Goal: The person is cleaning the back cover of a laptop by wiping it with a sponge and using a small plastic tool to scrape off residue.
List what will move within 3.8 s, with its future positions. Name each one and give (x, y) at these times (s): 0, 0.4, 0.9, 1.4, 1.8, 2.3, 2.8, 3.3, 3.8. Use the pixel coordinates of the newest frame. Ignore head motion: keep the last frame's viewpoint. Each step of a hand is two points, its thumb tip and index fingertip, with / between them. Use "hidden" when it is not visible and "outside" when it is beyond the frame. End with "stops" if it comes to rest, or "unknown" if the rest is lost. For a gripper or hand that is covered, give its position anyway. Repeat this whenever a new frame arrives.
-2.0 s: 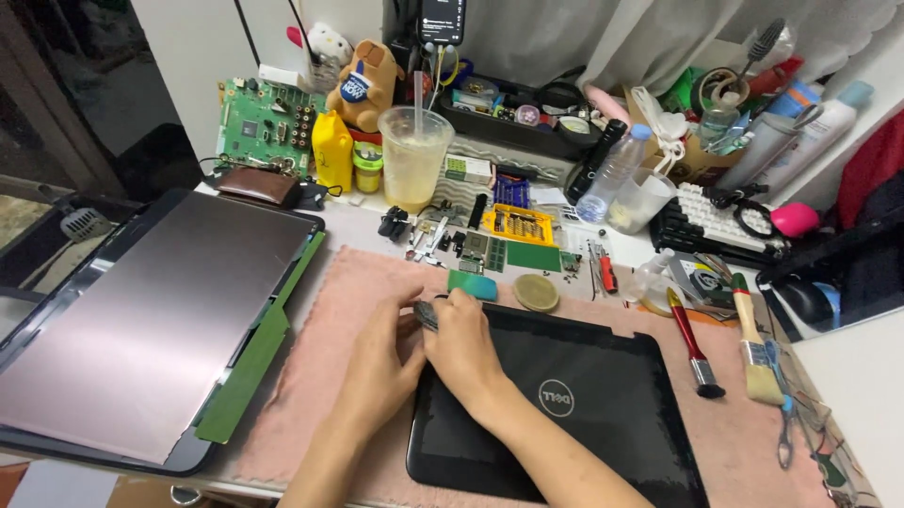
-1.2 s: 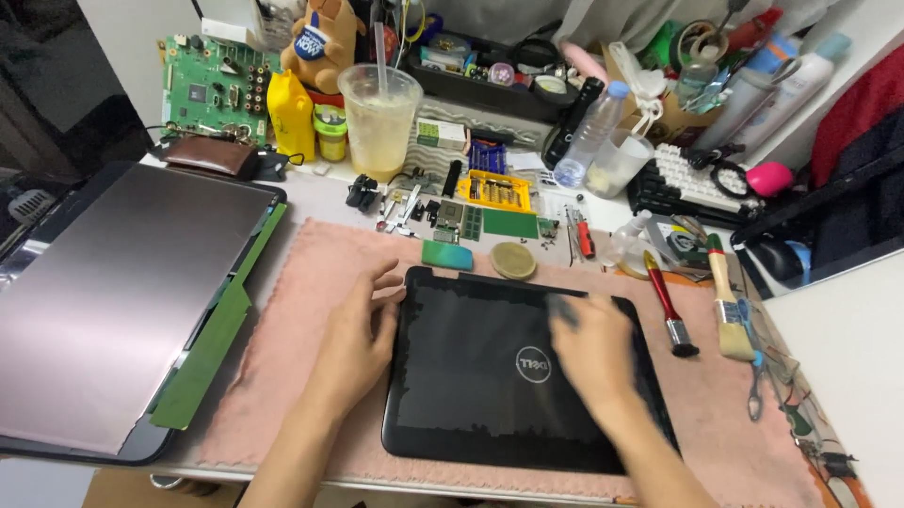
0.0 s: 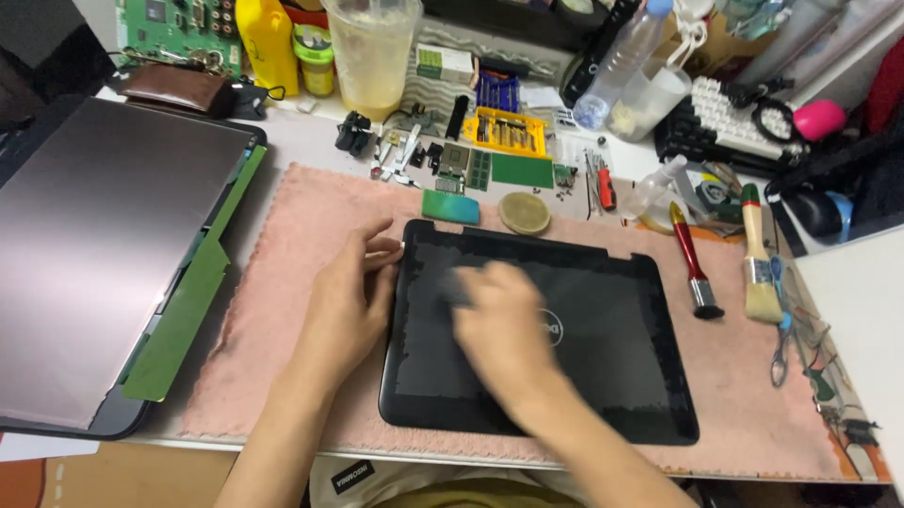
grey sponge: (453, 286) (538, 291) (567, 303) (476, 304) (667, 350) (432, 333) (607, 379) (414, 338) (406, 264)
left hand: (388, 272)/(392, 219) (400, 271)/(392, 217) (409, 274)/(392, 218) (410, 273)/(398, 220) (409, 276)/(394, 223) (409, 275)/(394, 221) (409, 277)/(395, 224) (362, 242)/(418, 270) (388, 286)/(389, 276)
right hand: (466, 303)/(457, 277) (536, 311)/(536, 283) (563, 323)/(566, 293) (480, 328)/(479, 288) (655, 351)/(655, 325) (442, 354)/(438, 329) (597, 395)/(603, 357) (401, 328)/(397, 318) (446, 262)/(437, 249)

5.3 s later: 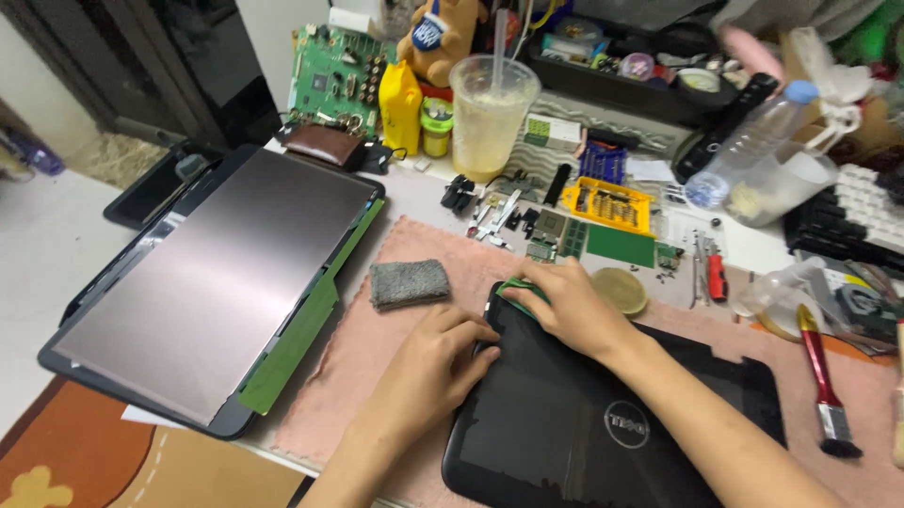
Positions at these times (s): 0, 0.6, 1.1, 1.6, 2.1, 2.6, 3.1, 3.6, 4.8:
green-blue plastic scraper card: (517, 294) (501, 305) (483, 371) (496, 332) (486, 434) (520, 318) (504, 477) (546, 309) (564, 400)
left hand: (496, 354)/(495, 340) (472, 331)/(475, 288) (461, 326)/(472, 288) (458, 330)/(472, 295) (465, 334)/(476, 299) (474, 339)/(480, 310) stops
right hand: (506, 293)/(510, 293) (497, 310)/(505, 306) (489, 372)/(476, 351) (504, 332)/(496, 316) (493, 433)/(493, 425) (525, 315)/(516, 295) (512, 478)/(513, 472) (556, 310)/(546, 287) (569, 401)/(564, 392)

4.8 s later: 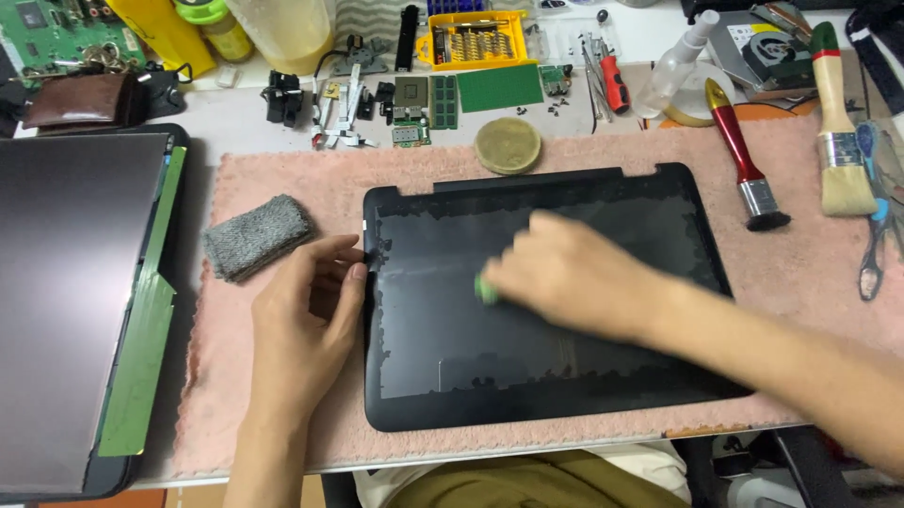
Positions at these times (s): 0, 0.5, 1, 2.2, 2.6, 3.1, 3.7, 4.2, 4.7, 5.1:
green-blue plastic scraper card: (486, 288) (503, 233) (541, 355) (589, 341) (572, 199) (622, 324) (644, 293) (667, 201) (641, 181) (419, 194)
left hand: (361, 267)/(356, 239) (359, 272)/(355, 244) (362, 271)/(357, 244) (509, 333)/(516, 310) (569, 361)/(569, 344) (567, 363)/(551, 363) (562, 369)/(548, 368) (562, 370)/(547, 370) (341, 254)/(338, 257) (314, 242)/(322, 239)
right hand: (490, 287)/(485, 280) (507, 237)/(509, 234) (543, 349)/(552, 350) (582, 332)/(598, 338) (578, 207)/(575, 198) (622, 311)/(629, 318) (639, 295)/(680, 303) (665, 206)/(692, 209) (632, 186)/(654, 193) (435, 204)/(437, 196)

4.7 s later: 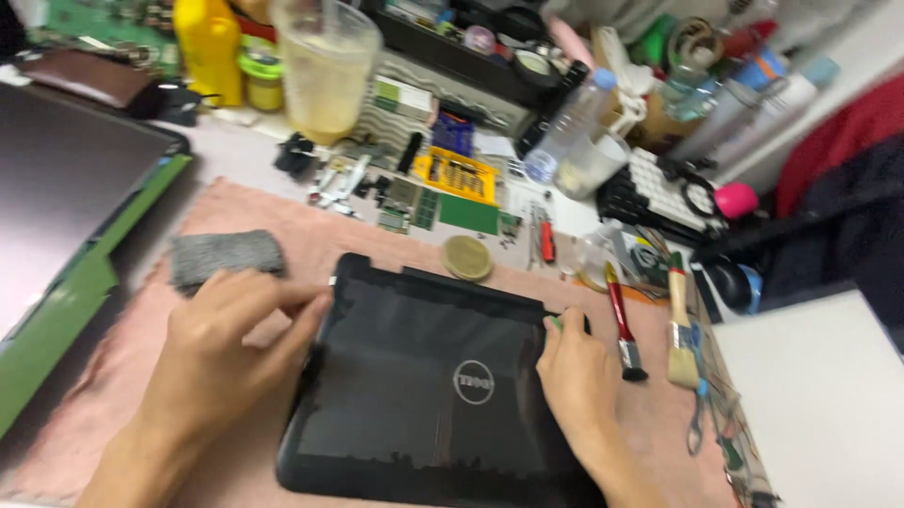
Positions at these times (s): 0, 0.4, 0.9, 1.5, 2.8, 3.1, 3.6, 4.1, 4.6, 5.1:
green-blue plastic scraper card: (557, 323) (381, 276) (486, 305) (480, 316) hidden hidden (592, 407) (460, 383) (292, 352) (240, 324)
left hand: (321, 305)/(318, 307) (297, 288)/(303, 287) (309, 285)/(311, 278) (318, 286)/(322, 281) (287, 285)/(297, 280) (280, 285)/(289, 278) (288, 287)/(295, 281) (284, 282)/(311, 282) (291, 319)/(298, 323) (247, 293)/(222, 276)
right hand: (550, 325)/(563, 335) (395, 289)/(398, 283) (484, 311)/(498, 319) (480, 318)/(495, 327) (354, 367)/(350, 350) (390, 356)/(401, 354) (580, 409)/(598, 425) (289, 420)/(288, 383) (421, 356)/(420, 326) (598, 298)/(615, 275)

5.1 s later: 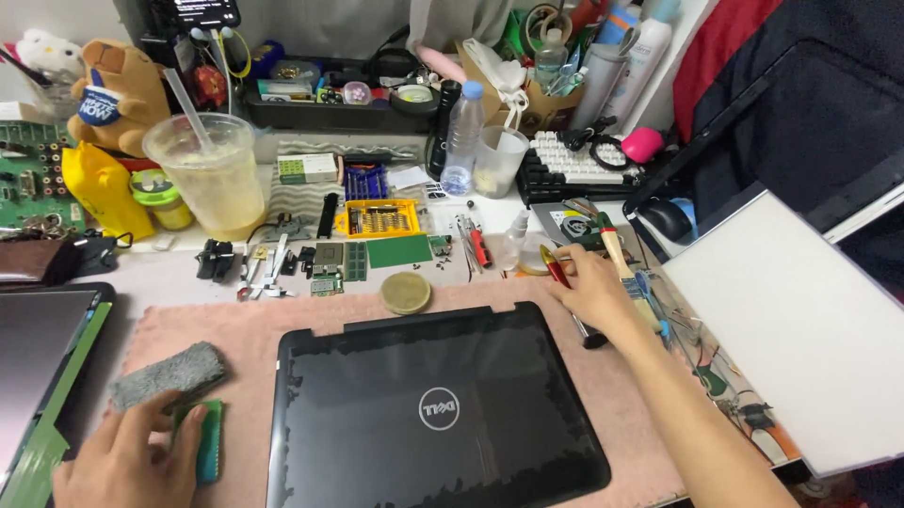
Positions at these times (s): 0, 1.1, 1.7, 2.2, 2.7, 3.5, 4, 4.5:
green-blue plastic scraper card: (209, 440) (188, 425) (188, 425) (185, 447) (195, 448) (185, 452) (206, 436) (223, 414)
round white pad: (544, 258) (559, 273) (291, 366) (301, 365) (299, 373) (316, 489) (322, 503) outside
left hand: (207, 408)/(179, 401) (267, 454)/(268, 434) (250, 464)/(249, 453) (190, 461)/(192, 444) (229, 458)/(188, 418) (177, 461)/(161, 431) (194, 480)/(216, 438) (198, 482)/(239, 414)
right hand: (546, 283)/(555, 256) (555, 294)/(540, 254) (293, 406)/(269, 358) (301, 398)/(277, 350) (313, 410)/(274, 369) outside/(277, 485) outside/(282, 502) outside

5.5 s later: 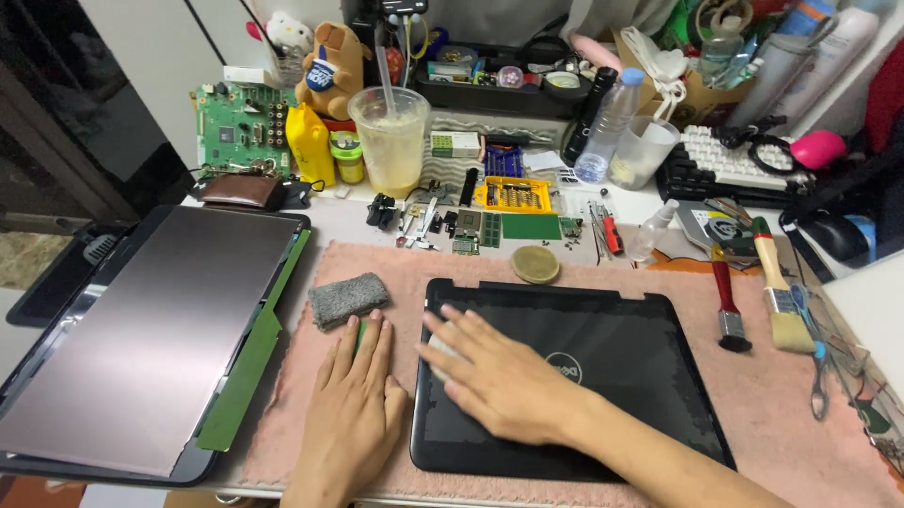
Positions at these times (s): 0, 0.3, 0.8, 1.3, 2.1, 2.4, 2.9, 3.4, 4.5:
round white pad: (442, 354) (486, 348) (471, 354) (452, 344) (502, 312) (482, 318) (480, 323) (488, 347) (515, 350)
left hand: (394, 382)/(388, 322) (400, 379)/(393, 321) (411, 366)/(419, 333) (434, 380)/(433, 352) (438, 384)/(434, 354) (440, 384)/(436, 354) (437, 383)/(435, 355) (435, 384)/(437, 352) (444, 360)/(448, 339)
right hand: (442, 387)/(412, 342) (488, 370)/(466, 328) (474, 373)/(449, 330) (452, 363)/(431, 325) (489, 329)/(486, 299) (471, 340)/(464, 325) (475, 347)/(465, 312) (488, 368)/(470, 326) (518, 372)/(495, 326)

